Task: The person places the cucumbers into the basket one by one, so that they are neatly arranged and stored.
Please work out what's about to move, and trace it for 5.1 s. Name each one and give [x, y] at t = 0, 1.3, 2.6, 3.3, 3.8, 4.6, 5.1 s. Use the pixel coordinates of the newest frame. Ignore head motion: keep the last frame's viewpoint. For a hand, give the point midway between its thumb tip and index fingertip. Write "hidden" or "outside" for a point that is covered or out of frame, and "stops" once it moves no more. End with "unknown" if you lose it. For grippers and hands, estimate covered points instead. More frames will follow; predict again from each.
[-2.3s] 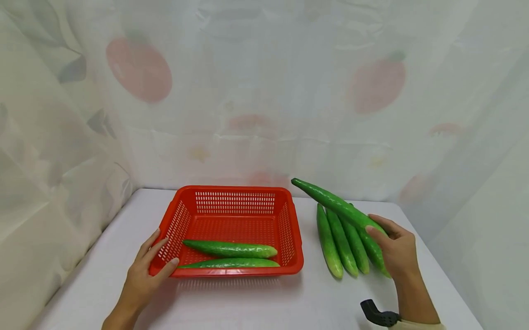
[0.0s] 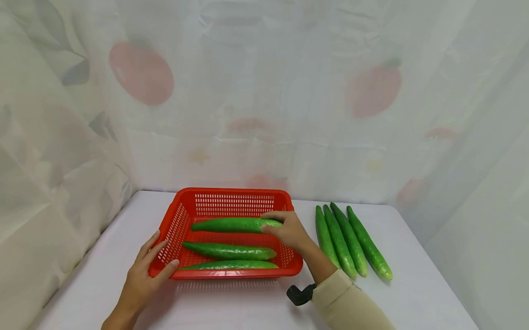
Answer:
green cucumber: [238, 225] [231, 234] [233, 238] stops
right hand: [254, 224] [247, 230] [275, 215] [319, 215] [349, 218] [384, 224] [390, 235]

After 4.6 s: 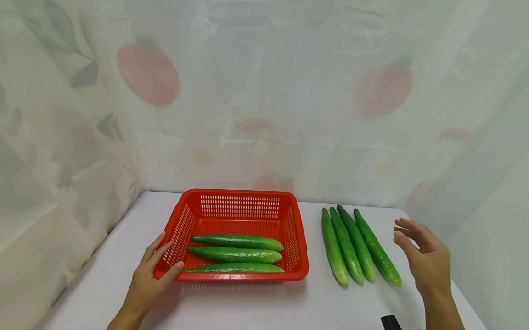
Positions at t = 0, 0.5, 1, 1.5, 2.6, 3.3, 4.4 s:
green cucumber: [377, 247] [377, 247] [377, 247] [377, 247] [378, 248] [385, 243] [365, 220]
right hand: [393, 229] [400, 240] [396, 248] [392, 256] [390, 264] [400, 262] [386, 238]

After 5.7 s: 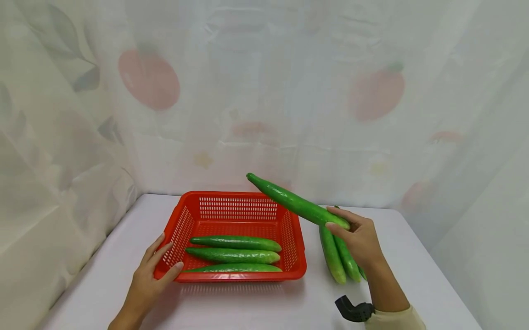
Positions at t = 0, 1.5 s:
green cucumber: [298, 204] [244, 215]
right hand: [322, 217] [263, 218]

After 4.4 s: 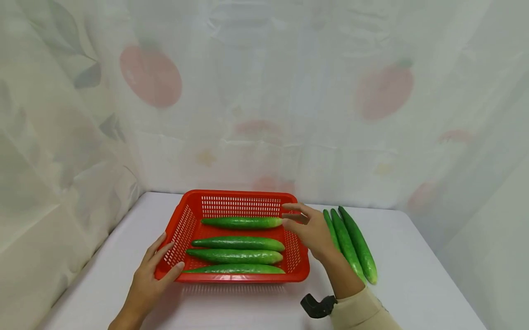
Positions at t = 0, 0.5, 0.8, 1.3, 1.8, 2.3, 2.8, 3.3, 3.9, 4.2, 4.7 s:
right hand: [277, 215] [298, 214] [315, 219] [345, 229] [367, 239] [373, 247] [371, 255] [366, 262] [366, 264] [365, 261] [371, 261]

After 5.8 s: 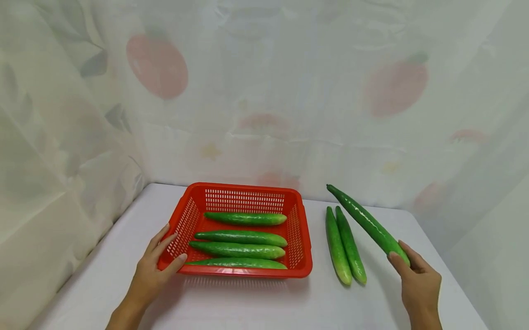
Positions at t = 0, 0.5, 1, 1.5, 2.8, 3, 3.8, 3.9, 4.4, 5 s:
green cucumber: [370, 225] [359, 215] [335, 208] [305, 203] [251, 213] [249, 217] [244, 222] stops
right hand: [391, 247] [386, 238] [366, 229] [335, 218] [272, 215] [268, 216] [261, 220] [260, 220] [262, 216] [290, 212]

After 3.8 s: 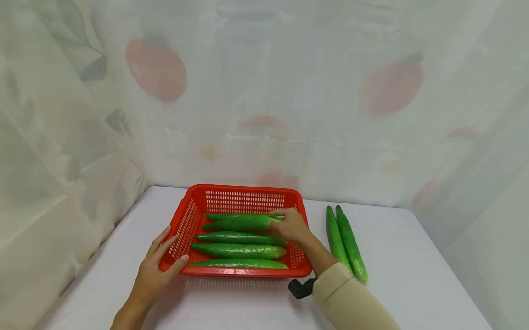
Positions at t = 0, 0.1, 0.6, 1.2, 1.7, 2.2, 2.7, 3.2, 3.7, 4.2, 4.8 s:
right hand: [262, 220] [260, 220] [263, 216] [291, 212] [321, 214] [352, 225] [367, 237] [364, 244] [357, 251] [353, 258] [357, 261]

